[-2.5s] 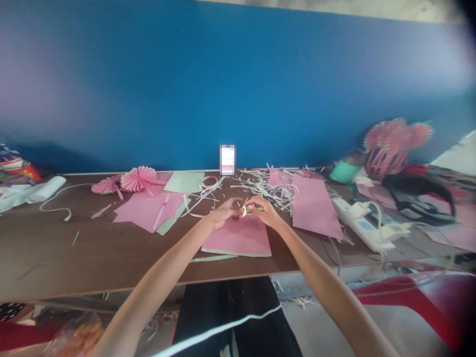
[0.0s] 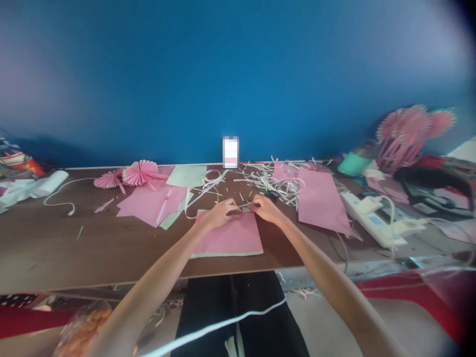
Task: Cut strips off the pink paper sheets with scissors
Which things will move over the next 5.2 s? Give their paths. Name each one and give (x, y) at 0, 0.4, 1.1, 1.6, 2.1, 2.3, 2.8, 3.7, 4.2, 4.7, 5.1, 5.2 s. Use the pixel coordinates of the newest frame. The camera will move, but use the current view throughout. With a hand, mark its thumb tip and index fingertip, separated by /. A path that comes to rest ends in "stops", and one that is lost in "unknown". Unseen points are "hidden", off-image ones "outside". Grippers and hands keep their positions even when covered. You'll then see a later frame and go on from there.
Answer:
pink paper sheet with green edging: (230, 235) (229, 235) (231, 236) (231, 235) (231, 237) (232, 238) (232, 237) (221, 239) (219, 237) (222, 233) (224, 235) (225, 235)
black-handled scissors: hidden hidden hidden hidden hidden hidden hidden (267, 192) (266, 190) (257, 207) (252, 206) (252, 206)
pale green paper strip: (244, 207) (244, 208) (246, 206) (246, 205) (246, 206) (248, 205) (245, 207) (237, 198) (237, 194) (231, 185) (237, 184) (238, 184)
left hand: (242, 216)/(244, 214) (241, 215)/(245, 213) (239, 216)/(246, 215) (237, 215)/(245, 214) (237, 217)/(244, 215) (238, 217)/(246, 208) (240, 213)/(243, 202) (227, 207)/(230, 206) (227, 201)/(228, 203) (223, 193)/(224, 199) (227, 195)/(228, 199) (227, 196)/(227, 201)
right hand: (248, 205)/(255, 212) (248, 206)/(255, 212) (249, 207)/(256, 211) (253, 209)/(259, 209) (254, 209)/(257, 208) (254, 209)/(256, 208) (252, 209)/(253, 209) (270, 196)/(267, 191) (269, 192)/(267, 184) (254, 213)/(251, 209) (249, 212)/(244, 207) (249, 212)/(243, 208)

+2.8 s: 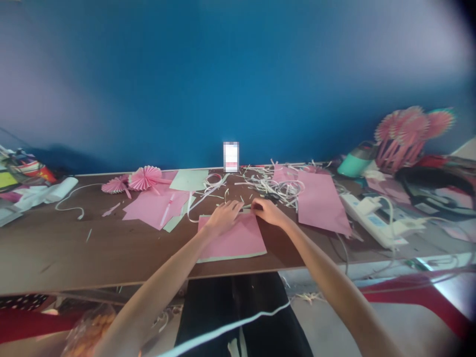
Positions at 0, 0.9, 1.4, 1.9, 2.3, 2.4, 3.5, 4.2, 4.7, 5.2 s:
pink paper sheet with green edging: (234, 238) (223, 240) (221, 238) (224, 234) (226, 236) (227, 237) (226, 232) (252, 230) (245, 231) (244, 236)
black-handled scissors: hidden (268, 195) (267, 193) (258, 209) (253, 208) (253, 208) (249, 207) (248, 204) (255, 200) (255, 206)
pale green paper strip: (246, 209) (238, 201) (238, 197) (232, 189) (237, 187) (238, 187) (239, 191) stops
left hand: (241, 215)/(244, 205) (229, 209)/(231, 208) (228, 204)/(230, 205) (225, 196)/(225, 202) (228, 198)/(229, 202) (228, 199)/(229, 204) (220, 195)/(218, 202) (238, 208)/(237, 198) (226, 196)/(227, 198) (230, 200)/(230, 201)
right hand: (253, 211)/(254, 212) (271, 198)/(268, 194) (269, 194)/(267, 187) (255, 215)/(251, 211) (250, 214)/(245, 210) (249, 214)/(244, 210) (249, 214)/(247, 202) (249, 211)/(242, 204) (255, 211)/(248, 206) (251, 213)/(247, 209)

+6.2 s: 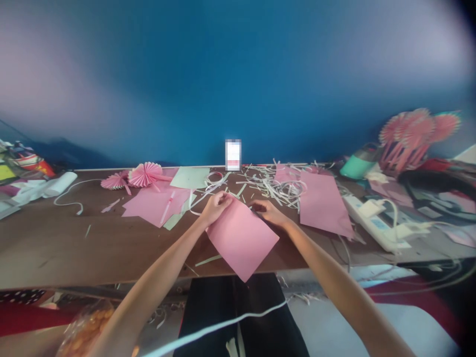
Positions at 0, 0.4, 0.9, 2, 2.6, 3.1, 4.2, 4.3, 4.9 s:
pink paper sheet with green edging: (242, 237) (242, 238) (243, 239) (240, 241) (239, 233) (238, 227) (238, 229) stops
black-handled scissors: (254, 207) (254, 208) (253, 208) (252, 209) (259, 206) (263, 208) stops
left hand: (232, 199)/(233, 199) (231, 198)/(232, 201) (231, 198)/(231, 203) (231, 198)/(231, 203) (230, 202)/(226, 201) (227, 198)/(223, 196) (227, 199)/(223, 197) stops
right hand: (251, 213)/(247, 209) (251, 215)/(246, 210) (252, 215)/(246, 209) (250, 216)/(245, 209) (257, 209)/(252, 204) (260, 215)/(255, 209) stops

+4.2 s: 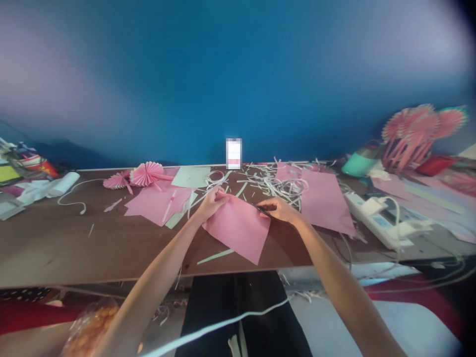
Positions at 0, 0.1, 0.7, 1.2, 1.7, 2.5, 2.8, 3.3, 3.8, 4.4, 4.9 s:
left hand: (227, 198)/(224, 196) (227, 198)/(224, 196) (231, 200)/(227, 198) (231, 200)/(226, 199) (230, 200)/(226, 198) (232, 202)/(228, 199) (231, 199)/(228, 197) (232, 202)/(233, 202) stops
right hand: (261, 215)/(256, 208) (261, 216)/(255, 208) (259, 216)/(254, 209) (259, 217)/(254, 210) (259, 216)/(254, 208) (257, 213)/(254, 207) (259, 205)/(256, 199) (257, 215)/(251, 208) stops

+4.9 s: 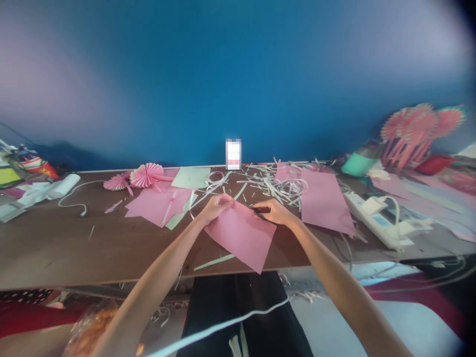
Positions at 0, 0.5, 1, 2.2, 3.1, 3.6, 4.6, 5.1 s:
pink paper sheet with green edging: (242, 233) (241, 235) (242, 235) (244, 232) (243, 237) (243, 237) (249, 228) (251, 214)
black-handled scissors: (258, 209) (257, 210) (256, 210) (258, 205) (256, 208) (256, 208) (265, 198) (267, 198)
left hand: (232, 203)/(232, 204) (233, 203)/(233, 204) (233, 202)/(232, 203) (231, 201)/(232, 202) (233, 203)/(235, 204) (233, 204)/(234, 205) (233, 203)/(235, 202) (234, 203)/(233, 193)
right hand: (256, 216)/(251, 208) (255, 216)/(250, 209) (254, 217)/(248, 210) (257, 212)/(252, 205) (254, 215)/(249, 209) (255, 215)/(249, 208) (260, 202)/(259, 194) (270, 197)/(268, 192)

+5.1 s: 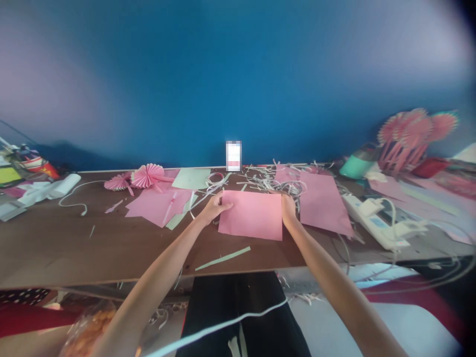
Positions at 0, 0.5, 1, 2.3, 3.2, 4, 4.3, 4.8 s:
pink paper sheet with green edging: (251, 215) (250, 215) (236, 210) (225, 224) (227, 227) (224, 233) (220, 233) (218, 232)
black-handled scissors: (267, 199) (270, 199) (272, 198) (263, 207) (267, 207) (269, 212) stops
left hand: (234, 204)/(234, 194) (233, 205)/(233, 190) (220, 200)/(220, 186) (231, 206)/(231, 207) (237, 206)/(240, 206) (239, 207)/(237, 215) stops
right hand: (270, 198)/(268, 194) (271, 197)/(269, 190) (269, 196)/(267, 188) (264, 215)/(258, 203) (269, 215)/(265, 209) (272, 217)/(266, 216) stops

